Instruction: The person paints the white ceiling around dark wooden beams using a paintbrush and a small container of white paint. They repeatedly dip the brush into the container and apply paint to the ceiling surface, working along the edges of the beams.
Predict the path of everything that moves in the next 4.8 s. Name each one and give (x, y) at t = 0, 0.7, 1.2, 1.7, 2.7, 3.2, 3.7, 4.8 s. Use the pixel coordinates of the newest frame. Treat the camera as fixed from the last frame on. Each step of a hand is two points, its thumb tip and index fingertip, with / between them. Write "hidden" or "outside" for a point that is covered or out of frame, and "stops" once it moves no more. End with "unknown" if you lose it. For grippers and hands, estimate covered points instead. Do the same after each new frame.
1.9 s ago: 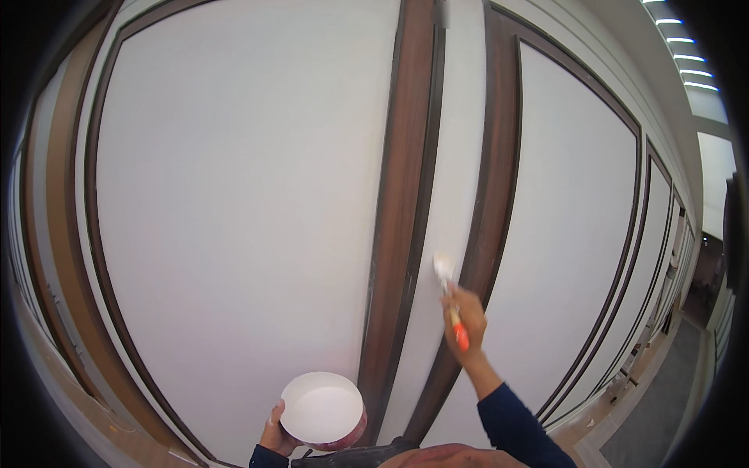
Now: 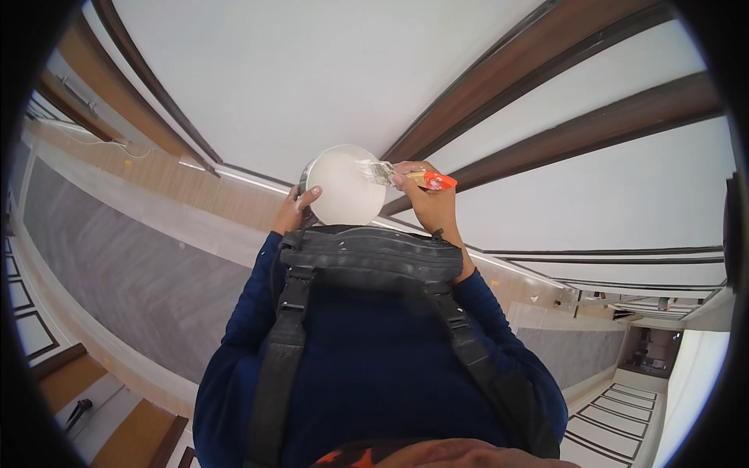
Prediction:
small round paint container: (344, 185) (332, 172) (331, 144) (329, 134) (313, 130) (282, 134) (281, 138) (281, 151)
paintbrush with orange-tipped handle: (408, 177) (333, 149) (411, 143) (399, 132) hidden hidden hidden hidden
left hand: (315, 187)/(312, 185) (297, 142)/(308, 156) (278, 129)/(300, 139) (278, 124)/(302, 121) (256, 129)/(285, 114) (229, 146)/(257, 126) (230, 149)/(257, 130) (231, 162)/(259, 145)
right hand: (397, 178)/(397, 172) (329, 157)/(326, 147) (421, 136)/(415, 132) (415, 128)/(409, 132) unknown

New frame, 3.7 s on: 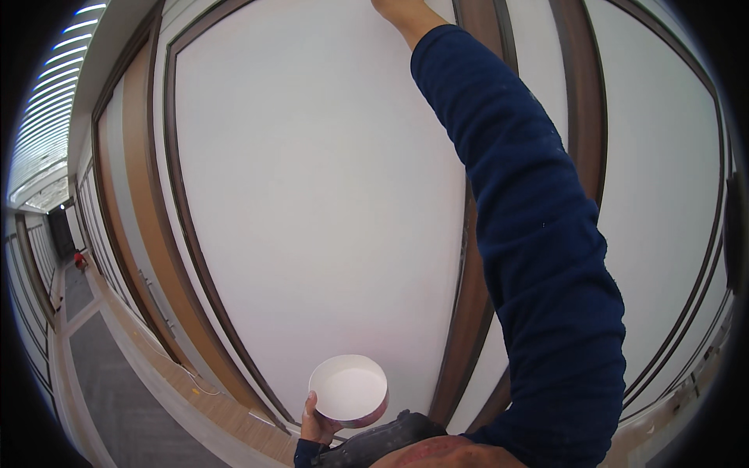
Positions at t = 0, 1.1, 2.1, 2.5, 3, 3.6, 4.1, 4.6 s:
small round paint container: (349, 390) (349, 398) (354, 406) (354, 405) (359, 408) (357, 410) (365, 406) (365, 407)
paintbrush with orange-tipped handle: hidden hidden hidden (447, 48) (449, 69) hidden hidden hidden
left hand: (311, 391)/(330, 386) (312, 401)/(332, 395) (316, 405)/(334, 399) (316, 404)/(336, 398) (321, 406)/(338, 400) (320, 411)/(339, 403) (327, 407)/(348, 399) (326, 406)/(349, 401)
right hand: outside outside (380, 5)/(384, 10) (378, 19)/(384, 26) (384, 45)/(386, 51) outside outside outside

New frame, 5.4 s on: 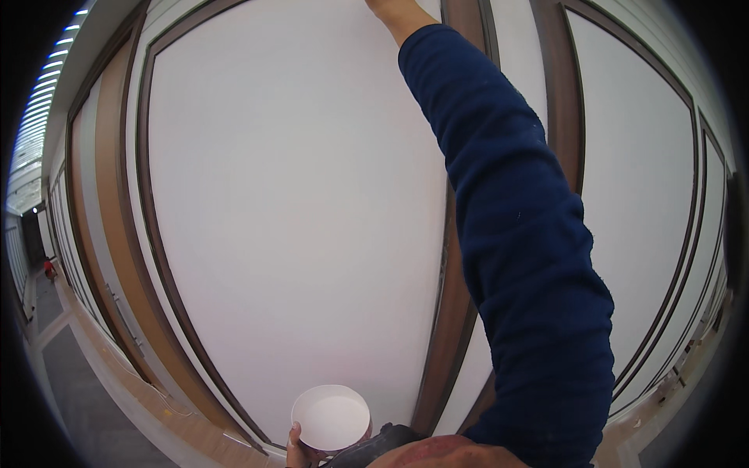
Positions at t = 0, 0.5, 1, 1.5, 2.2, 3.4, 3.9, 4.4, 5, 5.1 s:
small round paint container: (331, 419) (331, 421) (334, 426) (344, 426) (353, 429) (360, 427) (367, 415) (358, 409) stops
paintbrush with orange-tipped handle: hidden hidden hidden hidden hidden hidden (390, 359) (366, 425) (412, 377) (407, 385)
left hand: (294, 423)/(312, 415) (296, 427)/(312, 418) (299, 434)/(314, 423) (305, 432)/(323, 421) (316, 433)/(334, 424) (322, 431)/(340, 422) (328, 415)/(343, 416) (315, 411)/(337, 416) (320, 409)/(333, 411) (319, 408)/(330, 411)
right hand: outside outside outside outside outside (433, 19)/(437, 22) (382, 364)/(387, 358) (364, 428)/(357, 424) (410, 380)/(411, 373) (407, 389)/(408, 382)

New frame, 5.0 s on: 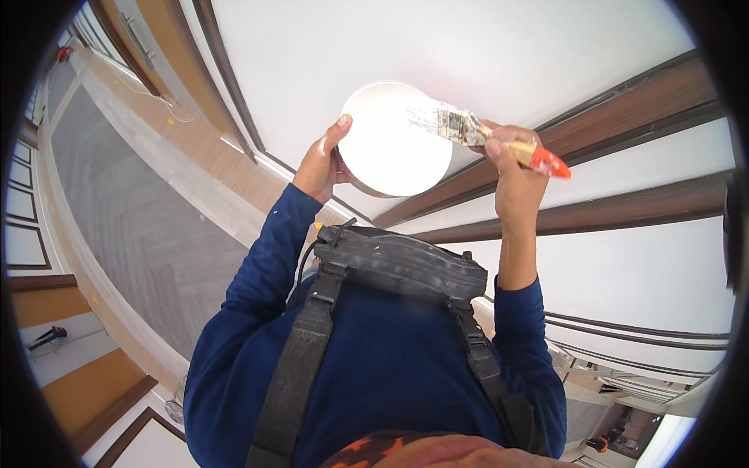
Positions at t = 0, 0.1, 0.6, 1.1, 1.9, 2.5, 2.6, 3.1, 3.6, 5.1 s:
small round paint container: (394, 139) (392, 138) (393, 133) (411, 122) (382, 132) (380, 131) (382, 128) (382, 129) (382, 131) (389, 134)
paintbrush with orange-tipped handle: (489, 138) (476, 144) (467, 132) (491, 110) hidden hidden hidden hidden hidden hidden
left hand: (343, 116)/(352, 126) (342, 114)/(350, 124) (339, 110)/(352, 120) (352, 108)/(371, 108) (337, 113)/(358, 112) (334, 114)/(357, 110) (337, 111)/(358, 108) (334, 114)/(356, 109) (335, 113)/(357, 110) (344, 120)/(362, 115)
right hand: (486, 141)/(490, 132) (474, 149)/(480, 140) (491, 131)/(479, 133) (523, 129)/(508, 123) unknown

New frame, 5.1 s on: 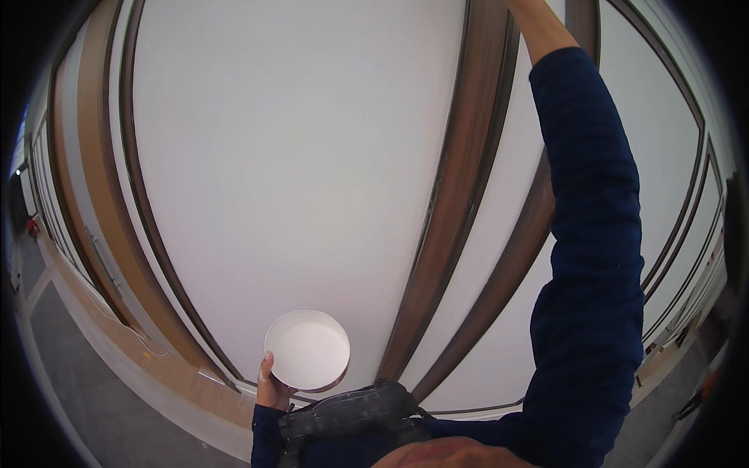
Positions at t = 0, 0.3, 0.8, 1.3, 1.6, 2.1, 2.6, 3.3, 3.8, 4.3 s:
paintbrush with orange-tipped handle: hidden (404, 64) (373, 4) outside (428, 9) (440, 27) (435, 39) hidden hidden (363, 35)
right hand: outside (412, 72)/(403, 64) outside outside outside outside (387, 26)/(391, 25) outside outside (381, 40)/(385, 31)

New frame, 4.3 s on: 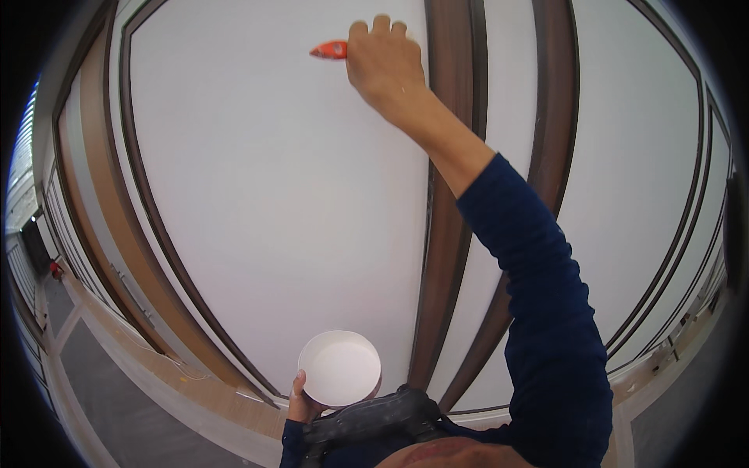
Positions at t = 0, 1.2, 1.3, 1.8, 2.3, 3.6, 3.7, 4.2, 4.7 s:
small round paint container: (339, 370) (342, 373) (346, 370) (334, 367) (328, 363) (333, 361) (334, 362) (329, 365) (318, 373)
paintbrush with orange-tipped handle: (343, 50) (384, 310) (378, 312) (350, 348) (371, 321) (365, 322) (365, 321) (362, 292) (347, 294)
left hand: (300, 372)/(317, 361) (306, 375)/(322, 370) (311, 372)/(326, 373) (308, 366)/(317, 373) (302, 367)/(314, 375) (302, 370)/(316, 372) (303, 372)/(316, 371) (304, 372)/(313, 375) (298, 384)/(304, 385)
right hand: (361, 52)/(363, 42) (374, 317)/(372, 310) (368, 318)/(367, 312) (348, 355)/(348, 350) (363, 319)/(366, 317) (374, 313)/(371, 317) (377, 312)/(370, 316) (375, 292)/(358, 296) (365, 297)/(345, 299)

